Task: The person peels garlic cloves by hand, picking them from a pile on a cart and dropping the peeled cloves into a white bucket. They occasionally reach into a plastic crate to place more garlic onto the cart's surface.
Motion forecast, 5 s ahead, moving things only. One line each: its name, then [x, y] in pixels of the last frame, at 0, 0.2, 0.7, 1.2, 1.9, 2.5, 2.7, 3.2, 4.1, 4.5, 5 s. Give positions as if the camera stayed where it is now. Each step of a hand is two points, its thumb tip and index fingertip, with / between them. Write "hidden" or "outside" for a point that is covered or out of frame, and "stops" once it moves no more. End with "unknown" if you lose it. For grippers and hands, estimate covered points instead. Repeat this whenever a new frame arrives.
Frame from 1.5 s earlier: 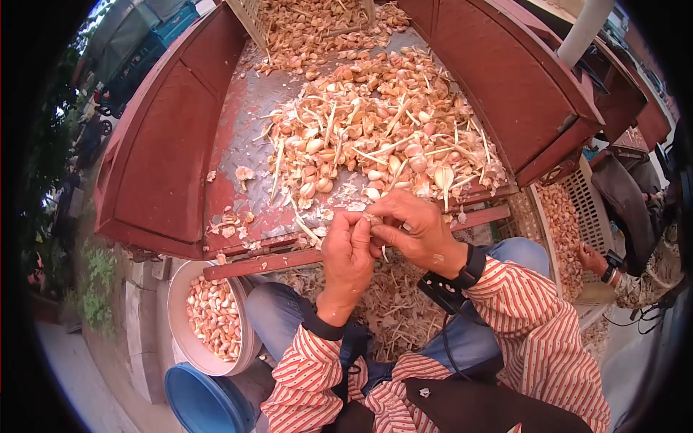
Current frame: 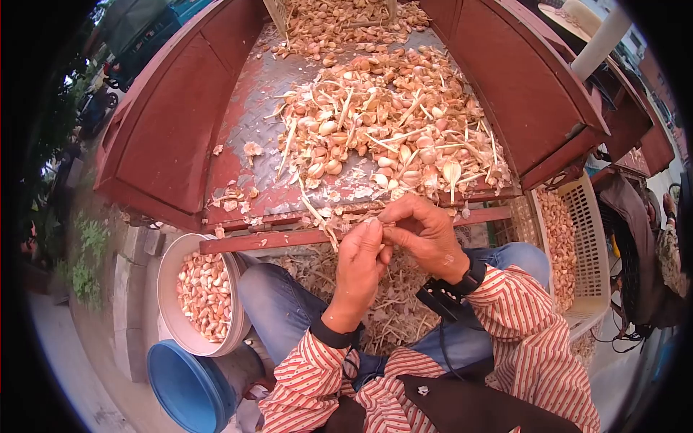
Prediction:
papery garlic piece: [378, 223] [387, 219] [341, 274] hidden hidden hidden hidden hidden hidden hidden hidden
pale garlic clove: hidden hidden hidden hidden hidden hidden hidden [355, 198] [348, 193] [430, 279] hidden
left hand: [370, 221]/[386, 238] [373, 216]/[388, 239] [334, 248]/[351, 259] [236, 254]/[241, 240] [338, 217]/[345, 208] [388, 171]/[388, 155] [365, 172]/[362, 165] [357, 200]/[354, 187] [355, 193]/[353, 175] [422, 249]/[450, 258] outside
right hand: [388, 230]/[388, 223] [403, 215]/[403, 208] [388, 245]/[382, 235] [365, 177]/[364, 173] [381, 191]/[386, 197] [411, 162]/[411, 159] [411, 165]/[413, 160] [364, 197]/[375, 193] [365, 195]/[364, 180] [407, 165]/[399, 152] [363, 189]/[358, 174]

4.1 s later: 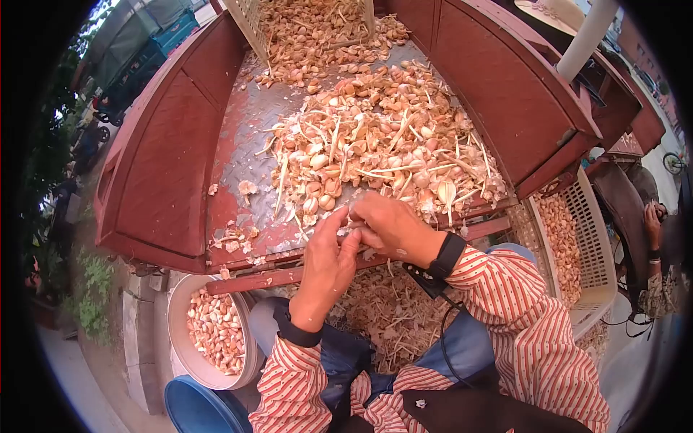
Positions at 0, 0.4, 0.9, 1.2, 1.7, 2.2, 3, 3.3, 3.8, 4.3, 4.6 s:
pale garlic clove: [346, 229] [430, 322] hidden hidden hidden hidden hidden hidden hidden hidden hidden
white-skinned garlic clove: hidden hidden hidden hidden [379, 217] [388, 253] [407, 342] hidden hidden hidden hidden
left hand: [353, 230]/[349, 211] [421, 298]/[448, 298] outside outside [272, 276]/[268, 261] [392, 221]/[387, 210] [364, 281]/[394, 282] [211, 306]/[223, 298] [417, 225]/[416, 212] [394, 226]/[397, 221] [196, 312]/[200, 307]
right hand: [363, 229]/[360, 215] [401, 194]/[392, 181] [360, 221]/[354, 208] [350, 215]/[347, 206] [388, 216]/[376, 207] [557, 369]/[550, 377] [430, 351]/[411, 334] [425, 233]/[417, 216] [440, 209]/[434, 200] [458, 210]/[452, 196] [416, 205]/[419, 198]

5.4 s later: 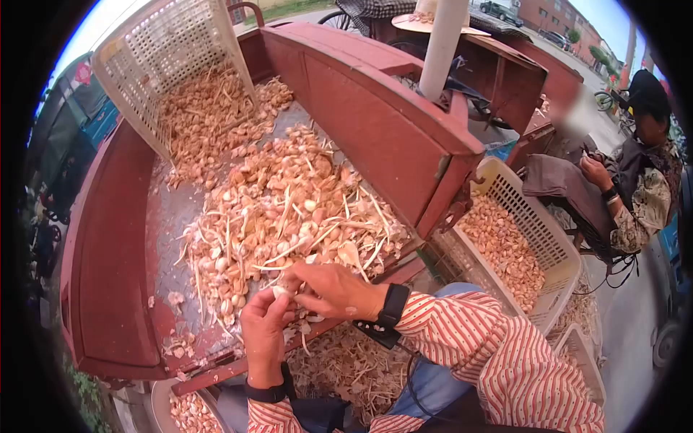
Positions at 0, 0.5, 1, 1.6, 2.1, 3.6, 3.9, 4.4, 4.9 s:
white garlic clove: [281, 292] [289, 318] [267, 323] [259, 351] [252, 374] hidden hidden hidden hidden
left hand: [283, 295]/[285, 289] [294, 322]/[290, 319] [265, 325]/[271, 315] [292, 351]/[291, 357] [257, 375]/[266, 384] [281, 334]/[287, 323] [283, 302]/[297, 297] outside outside
right hand: [301, 295]/[296, 279] [304, 325]/[292, 314] [285, 315]/[277, 310] [295, 365]/[283, 346] [276, 388]/[258, 369] [303, 266]/[295, 258] [298, 267]/[293, 257] [297, 329]/[291, 328] [302, 328]/[296, 319]

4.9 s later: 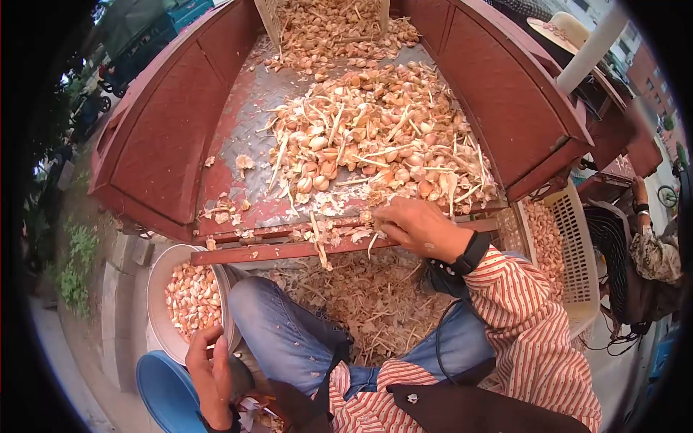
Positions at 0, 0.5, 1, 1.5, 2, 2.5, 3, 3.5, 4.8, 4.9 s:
tan garlic clove: hidden hidden hidden [392, 207] [388, 264] [368, 268] [372, 272] [383, 272] [378, 270] [369, 272]
left hand: [223, 341]/[221, 332] [372, 185]/[370, 179] [393, 181]/[396, 171] [390, 208]/[382, 200] [383, 267]/[379, 264] [371, 270]/[359, 266] [366, 282]/[360, 262] [377, 276]/[373, 256] [365, 259]/[377, 249] [358, 249]/[375, 247]
right hand: [386, 229]/[383, 218] [403, 196]/[404, 189] [424, 174]/[423, 163] [396, 221]/[392, 198] [387, 282]/[384, 262] [368, 284]/[370, 262] [374, 290]/[374, 267] [384, 281]/[386, 262] [383, 278]/[382, 264] [375, 280]/[370, 265]

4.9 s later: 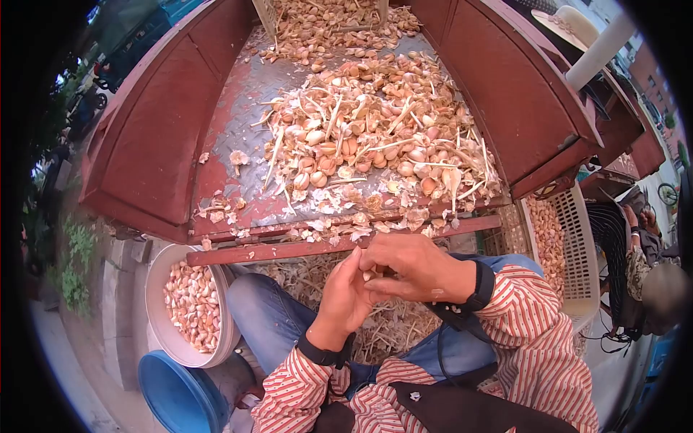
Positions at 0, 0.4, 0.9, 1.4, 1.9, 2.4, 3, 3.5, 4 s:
papery garlic clove: hidden hidden hidden hidden hidden [348, 192] [353, 222] [351, 221] [357, 235]
left hand: [358, 250]/[376, 248] [158, 276]/[161, 272] [338, 224]/[344, 228] [192, 267]/[202, 266] [296, 233]/[291, 214] [343, 197]/[344, 181] [348, 223]/[356, 210] [346, 226]/[346, 212] [353, 241]/[352, 230]
right hand: [375, 284]/[371, 268] [356, 198]/[358, 188] [355, 244]/[354, 238] [354, 201]/[351, 196] [343, 177]/[343, 165] [358, 202]/[366, 195] [367, 211]/[368, 220] [359, 229]/[360, 219] [368, 241]/[366, 231]

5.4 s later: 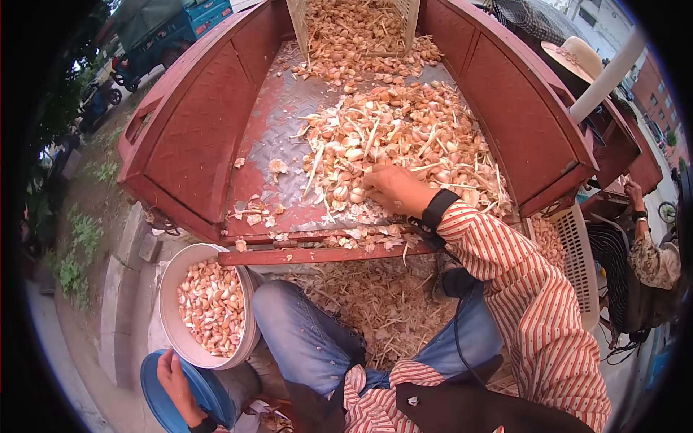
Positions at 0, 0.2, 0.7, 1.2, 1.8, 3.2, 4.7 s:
pinkish garlic clove: hidden [379, 197] hidden hidden [184, 341] hidden hidden
left hand: [174, 357]/[173, 351] [232, 273]/[235, 263] [378, 184]/[375, 176] [381, 186]/[380, 175] [276, 317]/[265, 298] [195, 312]/[186, 312] [370, 252]/[354, 225]
right hand: [376, 194]/[371, 190] [381, 201]/[380, 195] [562, 372]/[540, 379] [559, 389]/[533, 400] [221, 344]/[190, 327] [362, 202]/[364, 190] [382, 241]/[378, 231]

